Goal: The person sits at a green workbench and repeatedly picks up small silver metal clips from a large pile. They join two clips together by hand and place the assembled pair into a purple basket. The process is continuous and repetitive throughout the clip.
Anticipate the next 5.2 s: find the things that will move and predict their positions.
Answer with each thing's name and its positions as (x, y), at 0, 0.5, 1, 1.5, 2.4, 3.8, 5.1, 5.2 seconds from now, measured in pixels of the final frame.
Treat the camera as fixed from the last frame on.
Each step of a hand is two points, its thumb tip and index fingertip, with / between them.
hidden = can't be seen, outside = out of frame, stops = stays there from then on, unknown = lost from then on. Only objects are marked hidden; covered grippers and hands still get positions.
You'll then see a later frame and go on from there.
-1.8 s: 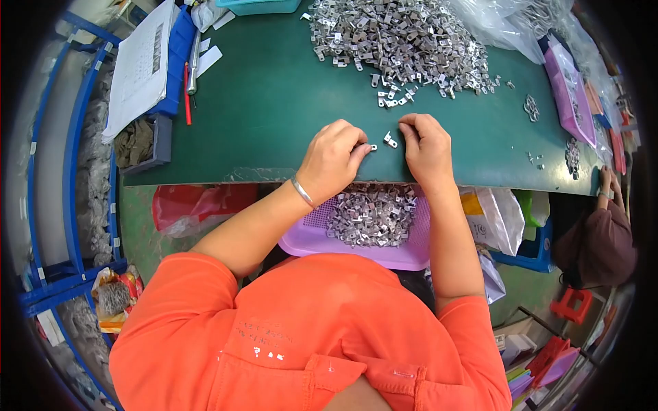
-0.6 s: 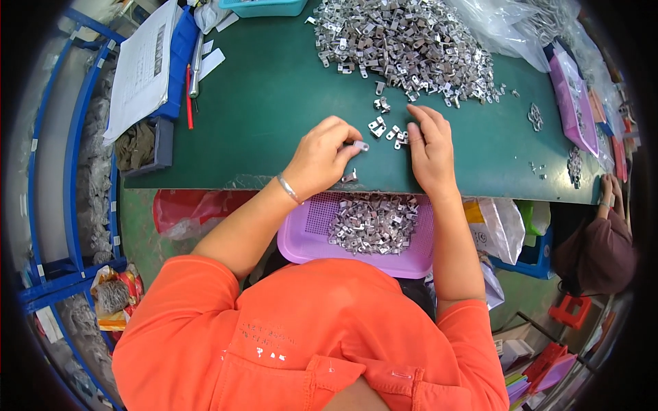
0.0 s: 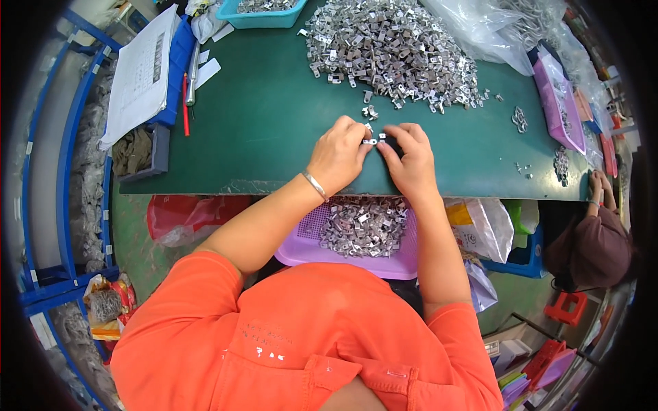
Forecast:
small silver metal clip: hidden hidden (372, 165) (365, 169) (341, 158) (341, 158) hidden hidden
left hand: (365, 141)/(366, 132) (360, 134)/(357, 105) (341, 155)/(349, 147) (346, 173)/(352, 159) (331, 147)/(332, 135) (342, 166)/(338, 142) (355, 168)/(357, 162) (352, 170)/(354, 164)
right hand: (387, 142)/(387, 135) (386, 110)/(387, 90) (432, 163)/(426, 148) (408, 193)/(405, 190) (402, 177)/(403, 167) (398, 194)/(394, 194) (404, 161)/(394, 145) (414, 159)/(408, 143)

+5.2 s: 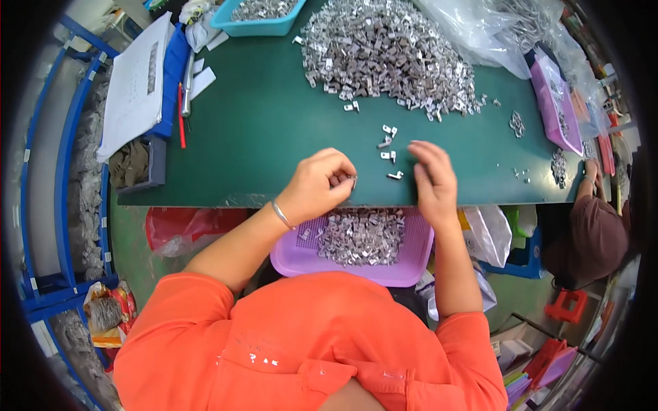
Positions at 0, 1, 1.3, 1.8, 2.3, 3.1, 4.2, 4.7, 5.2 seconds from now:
small silver metal clip: (395, 176) (395, 176) (395, 176) (395, 176) (389, 192) (384, 186) (361, 174) (268, 83) hidden
small silver metal clip: (385, 142) (382, 136) (365, 150) (348, 161) hidden hidden hidden hidden hidden
small silver metal clip: (390, 130) (390, 130) (389, 131) (413, 158) (408, 164) (402, 181) hidden hidden hidden
left hand: (348, 179)/(350, 174) (374, 138)/(374, 130) (359, 147)/(361, 146) (335, 154)/(338, 147) (380, 184)/(385, 175) (377, 188)/(372, 179) (359, 170)/(357, 162) (274, 86)/(271, 80) (336, 85)/(335, 75)
right hand: (411, 166)/(404, 151) (397, 170)/(392, 158) (391, 138)/(392, 130) (428, 165)/(425, 158) (418, 172)/(419, 161) (408, 184)/(411, 182) (375, 195)/(376, 184) (336, 116)/(329, 100) (446, 180)/(443, 170)

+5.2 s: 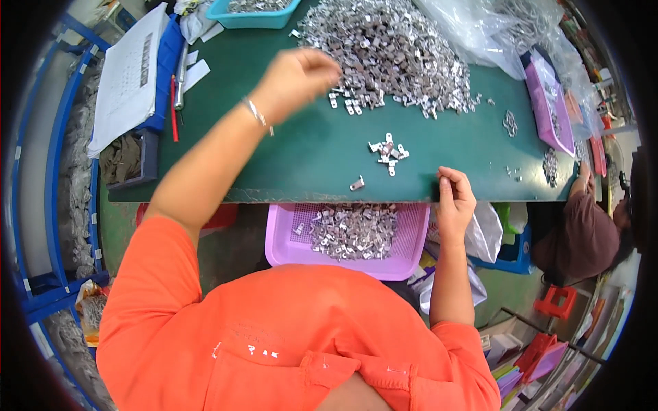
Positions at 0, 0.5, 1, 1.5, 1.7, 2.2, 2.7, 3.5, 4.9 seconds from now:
small silver metal clip: hidden hidden (386, 148) (375, 151) (371, 155) hidden hidden hidden hidden
small silver metal clip: (402, 152) (402, 152) (402, 152) (402, 152) (392, 142) (401, 177) hidden hidden hidden
small silver metal clip: (389, 139) (389, 139) (389, 139) (389, 139) (389, 139) (389, 139) (414, 165) hidden hidden
left hand: (333, 80)/(332, 70) (362, 214)/(361, 205) (364, 176)/(362, 177) (368, 148)/(370, 147) (362, 145)/(367, 152) (371, 202)/(371, 190) (344, 190)/(340, 187) (335, 153)/(361, 130) (356, 183)/(361, 173)
right hand: (440, 177)/(437, 167) (390, 195)/(389, 189) (391, 185)/(389, 178) (386, 179)/(384, 174) (390, 148)/(388, 141) (401, 173)/(393, 172) (413, 155)/(403, 154) (382, 163)/(373, 144) (406, 183)/(404, 174)

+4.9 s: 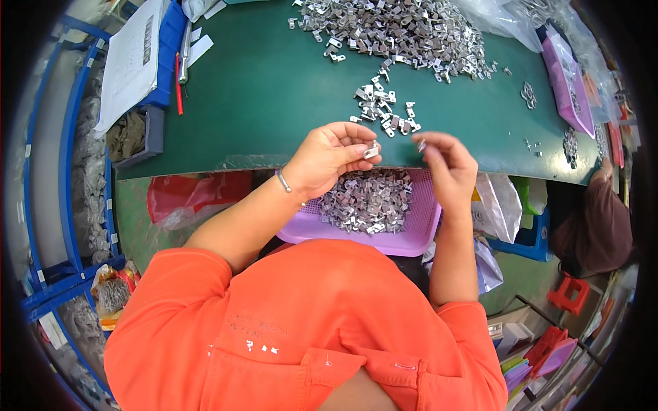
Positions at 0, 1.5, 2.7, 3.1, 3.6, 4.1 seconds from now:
small silver metal clip: hidden hidden (350, 128) (363, 137) hidden hidden
small silver metal clip: hidden hidden (370, 142) (381, 152) hidden hidden
left hand: (367, 148)/(373, 138) (383, 169)/(387, 166) (346, 151)/(347, 143) (358, 138)/(361, 133) (354, 116)/(361, 95) (347, 148)/(353, 138)
right hand: (421, 149)/(418, 140) (411, 127)/(412, 116) (385, 149)/(388, 142) (382, 162)/(380, 151) (386, 121)/(376, 106) (389, 132)/(390, 123)

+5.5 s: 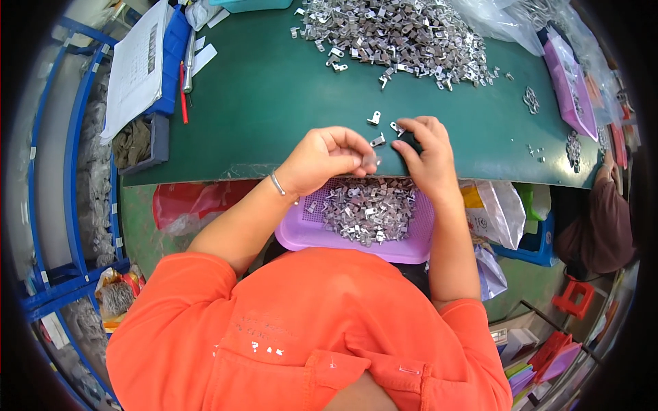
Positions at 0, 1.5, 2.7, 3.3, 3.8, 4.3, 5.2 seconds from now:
left hand: (357, 163)/(368, 156) (325, 49)/(309, 25) (368, 164)/(368, 158) (349, 164)/(351, 151) (359, 174)/(353, 159) (362, 178)/(366, 174) (360, 169)/(355, 151)
right hand: (402, 140)/(404, 125) (363, 72)/(353, 52) (412, 155)/(415, 145) (401, 157)/(406, 146) (397, 163)/(395, 147) (390, 165)/(392, 152) (397, 156)/(402, 145)

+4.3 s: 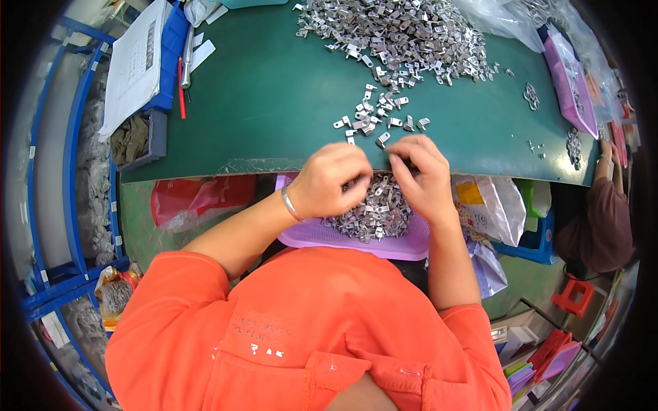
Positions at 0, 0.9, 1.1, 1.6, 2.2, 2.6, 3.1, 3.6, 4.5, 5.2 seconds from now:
left hand: (362, 173)/(366, 169) (360, 164)/(355, 145) (354, 153)/(351, 144) (353, 155)/(354, 140) (355, 139)/(361, 126) (340, 131)/(345, 125) (357, 105)/(353, 101) (328, 131)/(331, 128) (353, 114)/(355, 106) (359, 202)/(364, 173)
right hand: (390, 160)/(392, 147) (397, 151)/(403, 140) (397, 151)/(399, 144) (376, 155)/(379, 149) (372, 138)/(376, 123) (383, 138)/(386, 129) (386, 126)/(388, 124) (351, 118)/(354, 112) (416, 132)/(418, 128) (393, 178)/(381, 165)

